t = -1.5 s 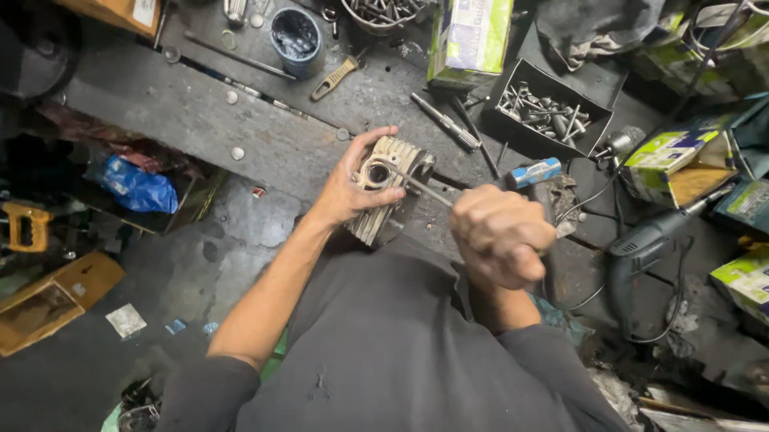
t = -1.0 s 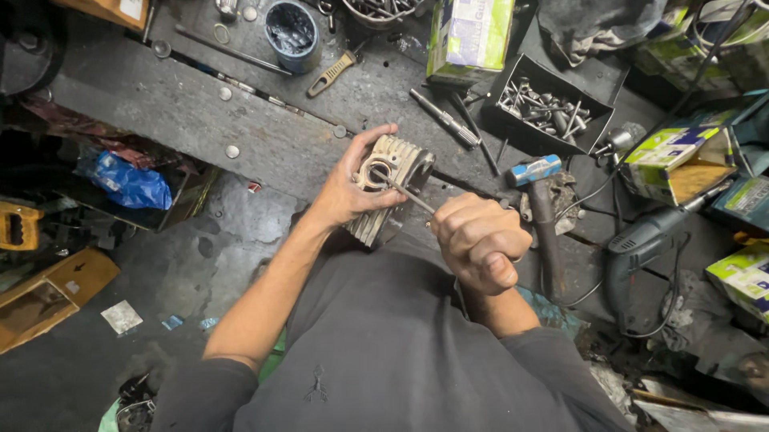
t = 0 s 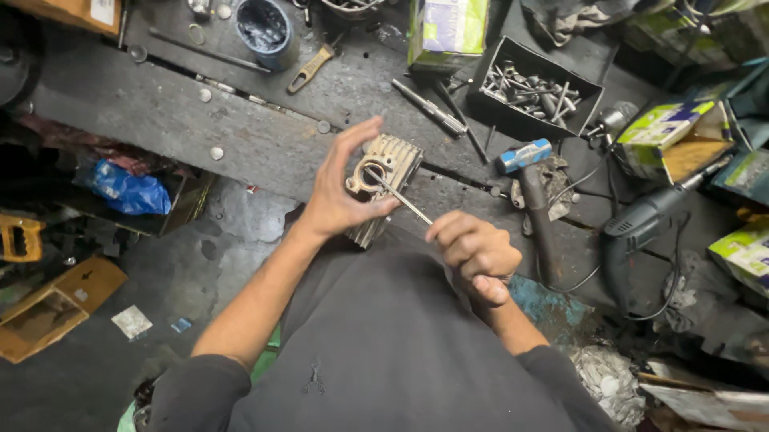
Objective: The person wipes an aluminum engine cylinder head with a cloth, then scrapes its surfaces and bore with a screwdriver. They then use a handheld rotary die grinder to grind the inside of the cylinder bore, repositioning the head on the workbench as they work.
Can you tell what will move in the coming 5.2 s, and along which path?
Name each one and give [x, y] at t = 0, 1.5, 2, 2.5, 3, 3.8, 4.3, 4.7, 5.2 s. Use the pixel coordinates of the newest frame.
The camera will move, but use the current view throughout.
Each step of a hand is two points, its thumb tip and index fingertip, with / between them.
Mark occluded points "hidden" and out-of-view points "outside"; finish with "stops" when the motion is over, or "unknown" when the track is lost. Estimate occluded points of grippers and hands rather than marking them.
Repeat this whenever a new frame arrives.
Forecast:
finned aluminum cylinder head: [381, 186] [389, 179] [392, 188] [380, 185] [380, 172] [403, 187] [397, 197] [404, 208] [406, 214]
green-handled screwdriver: [428, 221] [441, 232] [494, 227] [582, 224] [545, 205] [473, 173] [534, 266] [503, 246] [475, 224]
copper gasket ring: [374, 173] [359, 161] [399, 81] [380, 47] stops
left hand: [398, 203]/[383, 137] [413, 234]/[436, 219] [400, 212]/[389, 194] [391, 215]/[342, 154] [401, 198]/[351, 140] [399, 231]/[376, 131] [409, 215]/[368, 148] [414, 228]/[375, 158] [416, 240]/[384, 164]
right hand: [483, 287]/[470, 273] [430, 249]/[446, 215] [493, 249]/[502, 220] [618, 251]/[660, 230] [642, 261]/[605, 203] [528, 186]/[513, 145] [630, 340]/[637, 298] [638, 331]/[609, 272] [618, 288]/[554, 228]

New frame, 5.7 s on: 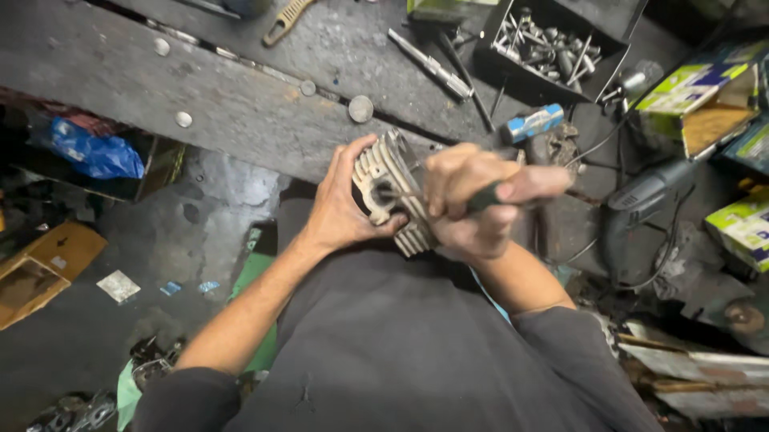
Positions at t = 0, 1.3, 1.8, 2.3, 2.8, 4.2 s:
finned aluminum cylinder head: [392, 193] [396, 204] [397, 200] [443, 203] [472, 151] [465, 150]
green-handled screwdriver: [463, 199] [523, 225] [428, 220] [605, 246] [594, 268] [550, 206]
left hand: [403, 220]/[370, 136] [400, 228]/[378, 147] [407, 226]/[383, 141] [424, 222]/[426, 157] [466, 184]/[436, 122] [463, 178]/[427, 121]
right hand: [671, 280]/[706, 215] [623, 242]/[595, 220] [635, 282]/[583, 289] [731, 348]/[734, 287] outside/[707, 366] [652, 358]/[632, 288]

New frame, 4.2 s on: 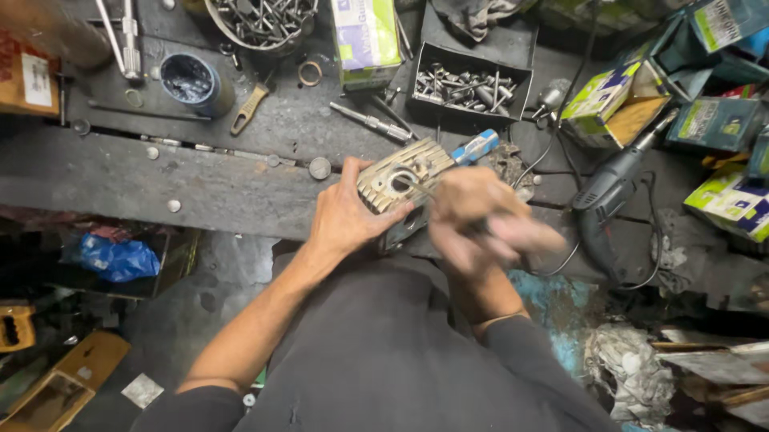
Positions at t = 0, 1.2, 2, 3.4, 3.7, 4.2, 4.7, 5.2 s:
finned aluminum cylinder head: [406, 182] [405, 190] [406, 189] [381, 227] [385, 228] [384, 234] [370, 240] [370, 238]
green-handled screwdriver: [445, 204] [463, 221] [503, 236] hidden [404, 230] [430, 223] [420, 247] [430, 258]
left hand: [409, 206]/[369, 166] [397, 221]/[371, 168] [396, 222]/[381, 165] [357, 250]/[359, 194] [356, 253]/[357, 198] [355, 256]/[358, 203] [350, 265]/[358, 212] [346, 264]/[364, 209]
right hand: [552, 312]/[536, 259] [572, 323]/[551, 264] [572, 302]/[549, 256] [537, 253]/[513, 237] [553, 273]/[528, 268] [541, 229]/[499, 271] [466, 270]/[441, 259] [486, 261]/[444, 277]

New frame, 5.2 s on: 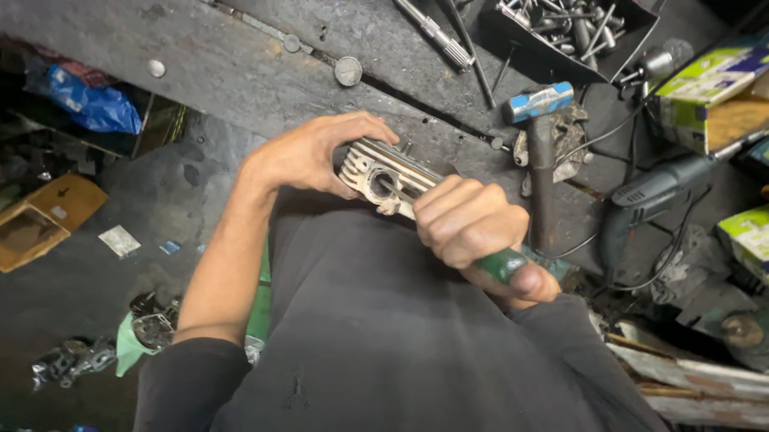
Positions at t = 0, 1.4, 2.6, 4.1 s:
finned aluminum cylinder head: [387, 178] [405, 166] stops
green-handled screwdriver: [463, 240] [483, 149] [469, 193] [463, 230]
left hand: [351, 199]/[389, 142] [422, 182]/[351, 121] [428, 196]/[360, 114] [428, 192]/[357, 119]
right hand: [537, 275]/[468, 262] [626, 113]/[545, 157] [612, 199]/[526, 215] [558, 295]/[507, 276]

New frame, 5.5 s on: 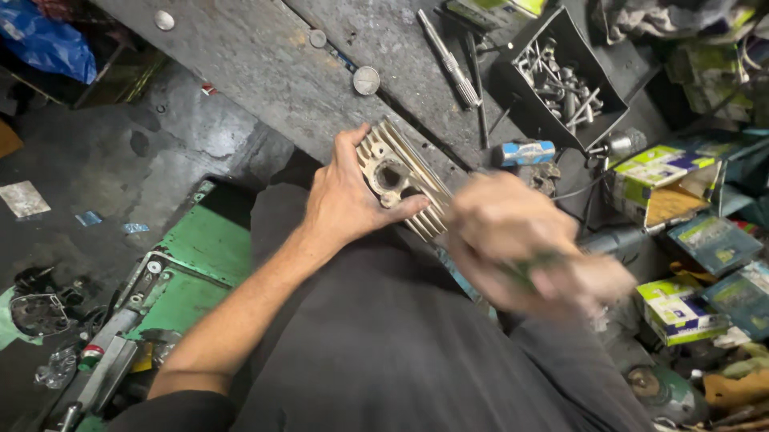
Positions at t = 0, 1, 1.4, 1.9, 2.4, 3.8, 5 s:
finned aluminum cylinder head: [402, 178] [424, 168] [430, 117] [419, 158] [423, 207] [428, 259] [356, 217]
green-handled screwdriver: [493, 246] [582, 243] [550, 236] [570, 291] [567, 300] [558, 317] hidden
left hand: [423, 209]/[360, 128] [411, 186]/[452, 109] [445, 157]/[404, 61] [419, 196]/[400, 132] [404, 240]/[399, 165] [393, 273]/[411, 206] [337, 239]/[330, 177]
right hand: [512, 271]/[529, 235] [728, 406]/[685, 337] [704, 350]/[635, 310] outside/[724, 406] outside/[682, 376] outside/[660, 382] [536, 176]/[514, 168]

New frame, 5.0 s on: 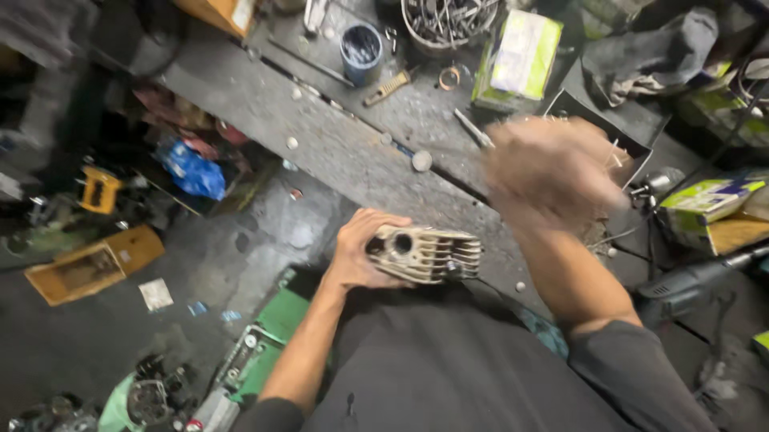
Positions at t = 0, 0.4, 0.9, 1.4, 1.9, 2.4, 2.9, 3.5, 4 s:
finned aluminum cylinder head: [424, 254] [369, 239] [462, 198] [448, 216] [460, 231] [455, 222] [451, 223] [449, 216] [455, 222]
green-handled screwdriver: hidden [346, 106] [356, 121] stops
gray corded die grinder: [685, 288] [685, 288] [685, 288] [686, 289] outside outside [523, 326] [536, 200] [433, 198]
left hand: [411, 275]/[403, 224] [364, 254]/[341, 217] [461, 227]/[453, 188] [450, 260]/[462, 240] [420, 279]/[458, 206] [442, 271]/[427, 212] [425, 267]/[422, 215] [427, 260]/[425, 211] [429, 260]/[423, 212]
right hand: [543, 184]/[532, 187] [379, 132]/[373, 116] [620, 281]/[644, 268] [626, 288]/[707, 312] outside outside [515, 380]/[538, 345] [570, 264]/[576, 231] [452, 246]/[491, 207]

